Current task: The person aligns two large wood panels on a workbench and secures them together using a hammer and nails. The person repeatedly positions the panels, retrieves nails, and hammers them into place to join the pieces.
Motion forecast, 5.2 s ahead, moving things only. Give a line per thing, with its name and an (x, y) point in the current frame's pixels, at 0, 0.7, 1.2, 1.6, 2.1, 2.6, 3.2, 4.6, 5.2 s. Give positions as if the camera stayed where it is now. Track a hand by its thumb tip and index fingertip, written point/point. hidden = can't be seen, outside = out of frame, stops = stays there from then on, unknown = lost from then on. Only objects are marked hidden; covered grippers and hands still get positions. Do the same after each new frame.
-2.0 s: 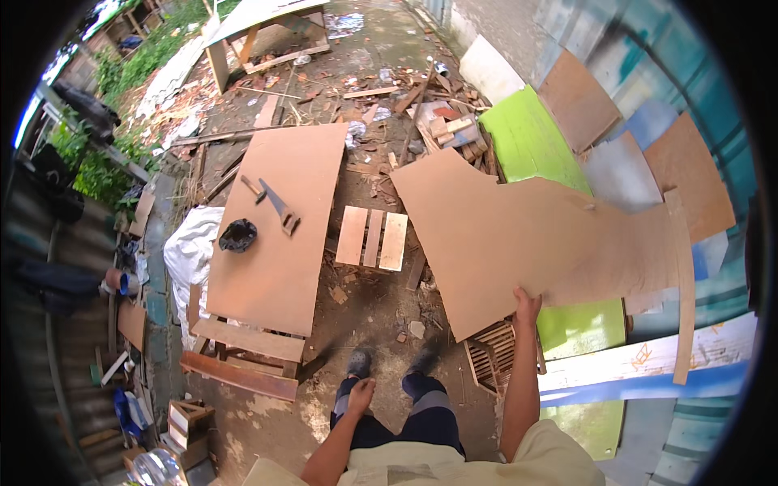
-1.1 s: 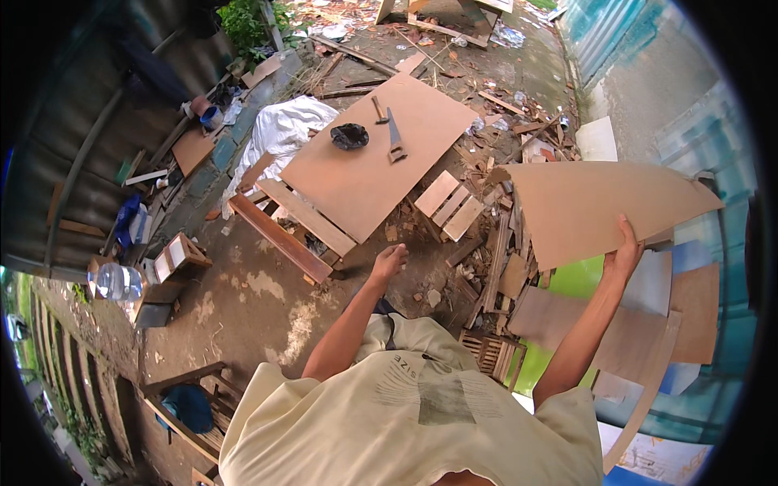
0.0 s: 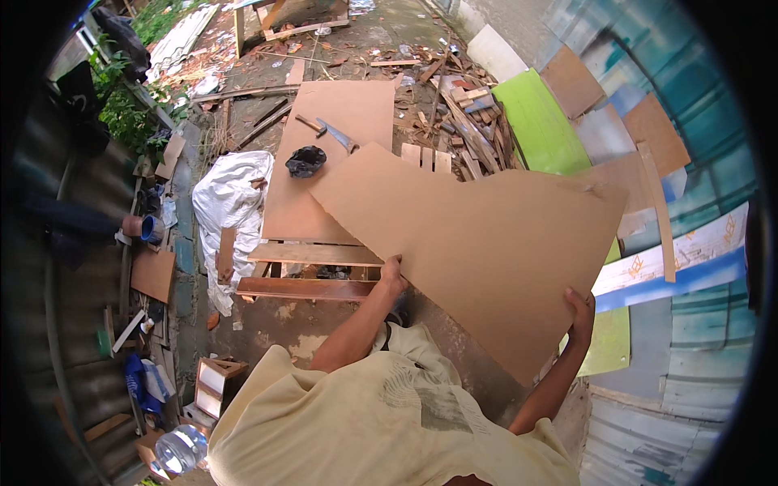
notched brown plywood panel: (492, 243) (449, 337) (429, 354) (380, 302) (351, 315) (352, 324) (360, 321) (355, 330) (293, 279)
left hand: (398, 252)/(410, 250) (372, 317)/(377, 311) (366, 261)/(369, 258) (289, 297)/(294, 298) (296, 288)/(301, 295) (291, 293)/(294, 287) (274, 277)/(280, 264) (283, 278)/(278, 276) (258, 262)/(265, 265)
right hand: (568, 290)/(570, 279) (487, 420)/(493, 413) (384, 402)/(396, 398) (334, 320)/(348, 323) (336, 348)/(340, 349) (311, 352)/(306, 352) (392, 417)/(387, 427) (374, 412)/(377, 416) (274, 326)/(284, 338)

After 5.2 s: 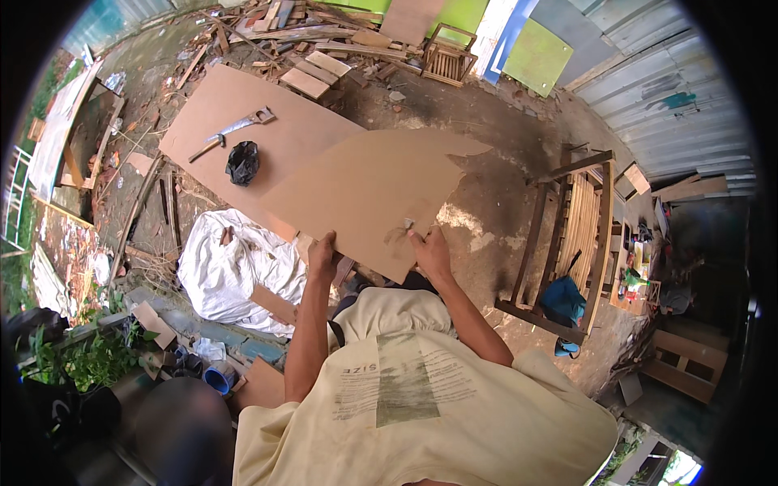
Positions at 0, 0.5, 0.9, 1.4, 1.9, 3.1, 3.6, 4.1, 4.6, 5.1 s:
notched brown plywood panel: (371, 194) (330, 226) (322, 249) (335, 228) (335, 230) (346, 234) (335, 235) (324, 224) (316, 207) (307, 198)
left hand: (331, 229)/(335, 228) (262, 320)/(256, 309) (253, 390)/(247, 384) (288, 349)/(276, 356) (342, 314)/(332, 289) (347, 308)/(346, 274) (341, 295)/(341, 264) (320, 285)/(324, 255) (292, 252)/(299, 231) (277, 242)/(285, 225)
right hand: (410, 233)/(423, 234) (439, 207)/(439, 222) (398, 190)/(411, 197) (404, 199)/(410, 196) (406, 218)/(412, 211) (398, 223)/(412, 211) (392, 210)/(402, 198) (394, 159)/(400, 155) (386, 141)/(386, 140) (376, 133)/(372, 131)

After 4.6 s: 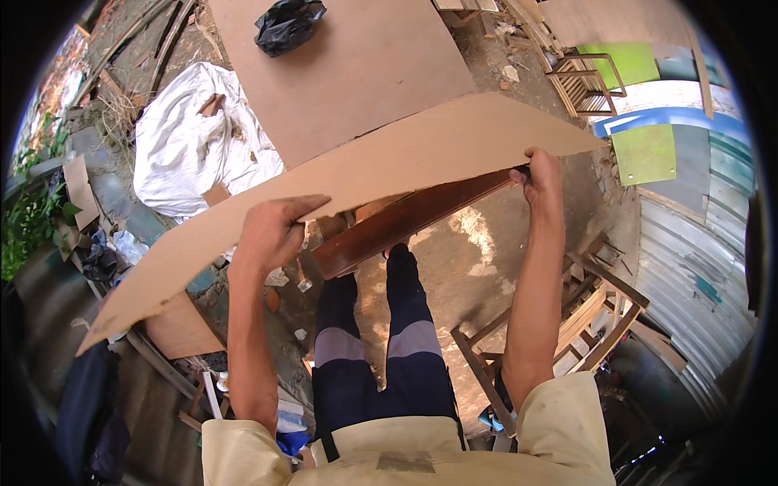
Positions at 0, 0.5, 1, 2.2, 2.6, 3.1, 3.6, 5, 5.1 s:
notched brown plywood panel: (371, 170) (366, 148) (362, 163) (383, 209) (383, 207) (395, 203) (415, 202) (405, 210) (405, 210)
left hand: (293, 228)/(322, 195) (276, 198)/(303, 171) (295, 223)/(324, 192) (355, 302)/(367, 268) (408, 246)/(384, 202) (462, 260)/(476, 212) (467, 150)/(444, 134) (456, 124)/(436, 119) (457, 124)/(437, 119)
right hand: (528, 151)/(522, 145) (526, 132)/(518, 120) (528, 135)/(524, 124) (511, 210)/(516, 211) (518, 206)/(550, 212) (487, 134)/(493, 117) (476, 113)/(485, 106) stops

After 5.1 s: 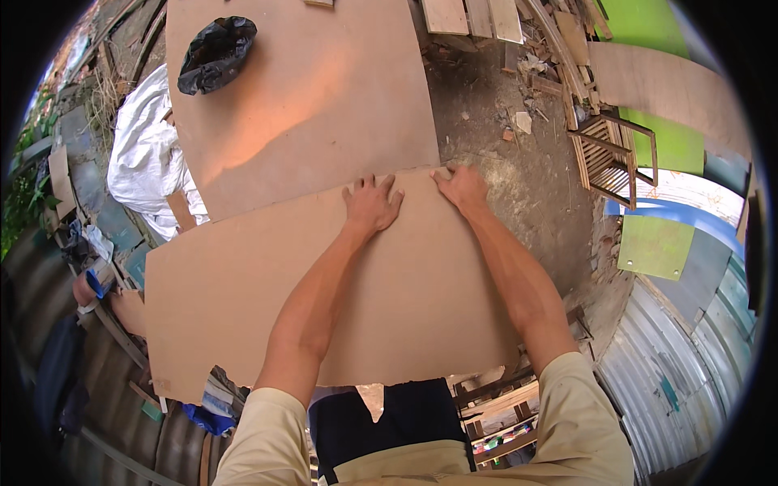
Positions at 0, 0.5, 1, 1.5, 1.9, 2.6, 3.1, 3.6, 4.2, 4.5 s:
notched brown plywood panel: (314, 286) (323, 279) (306, 281) (314, 279) (301, 281) (308, 280) (306, 281) (315, 284) (327, 276) (322, 276)
left hand: (401, 194)/(385, 178) (402, 186)/(387, 169) (380, 208)/(369, 181) (318, 223)/(303, 205) (216, 287)/(205, 290) (236, 344)/(247, 333) (392, 269)/(364, 236) (431, 192)/(402, 180) stops
right hand: (433, 176)/(450, 168) (420, 209)/(427, 183) unknown

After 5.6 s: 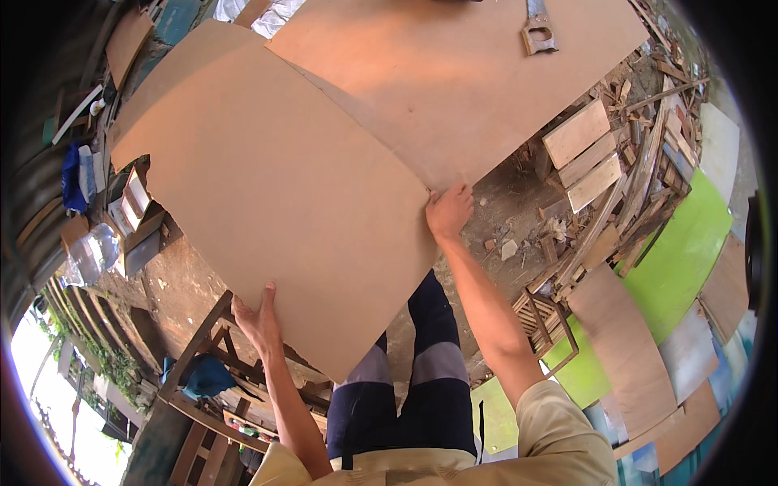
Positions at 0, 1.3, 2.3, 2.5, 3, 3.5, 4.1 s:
notched brown plywood panel: (277, 192) (304, 173) (285, 193) (284, 197) (285, 202) (291, 201) (287, 193)
left hand: (269, 284)/(251, 277) (345, 236)/(319, 196) (280, 285)/(248, 256) (276, 290)/(245, 262) (270, 288)/(238, 268) (274, 286)/(242, 265) (271, 267)/(283, 245)
right hand: (429, 188)/(452, 180) (432, 195)/(454, 189) (440, 182)/(438, 190) (439, 182)/(433, 187) (446, 175)/(430, 180) (449, 174)/(427, 179) (442, 181)/(438, 186)

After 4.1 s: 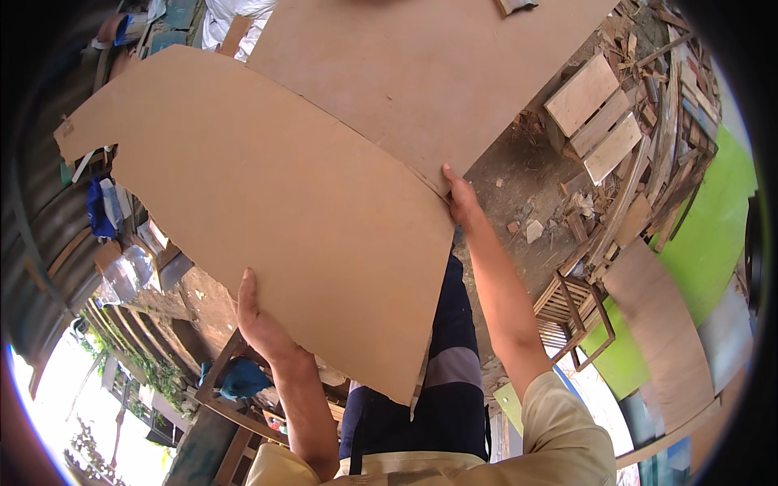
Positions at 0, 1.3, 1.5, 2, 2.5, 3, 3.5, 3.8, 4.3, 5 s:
notched brown plywood panel: (274, 204) (259, 183) (262, 185) (275, 205) (270, 200) (260, 192) (264, 190) (249, 211) (272, 190) (272, 180)
left hand: (248, 277)/(260, 255) (283, 281)/(273, 269) (277, 290)/(270, 275) (280, 301)/(269, 285) (288, 296)/(274, 283) (294, 291)/(295, 285) (288, 289)/(293, 287) (265, 296)/(274, 293) (296, 293)/(302, 288) (315, 199)/(286, 171)
right hand: (440, 167)/(441, 173) (434, 196)/(455, 209) (435, 192)/(443, 204) (439, 191)/(445, 200) (399, 199)/(410, 182) (347, 220)/(357, 188) unknown

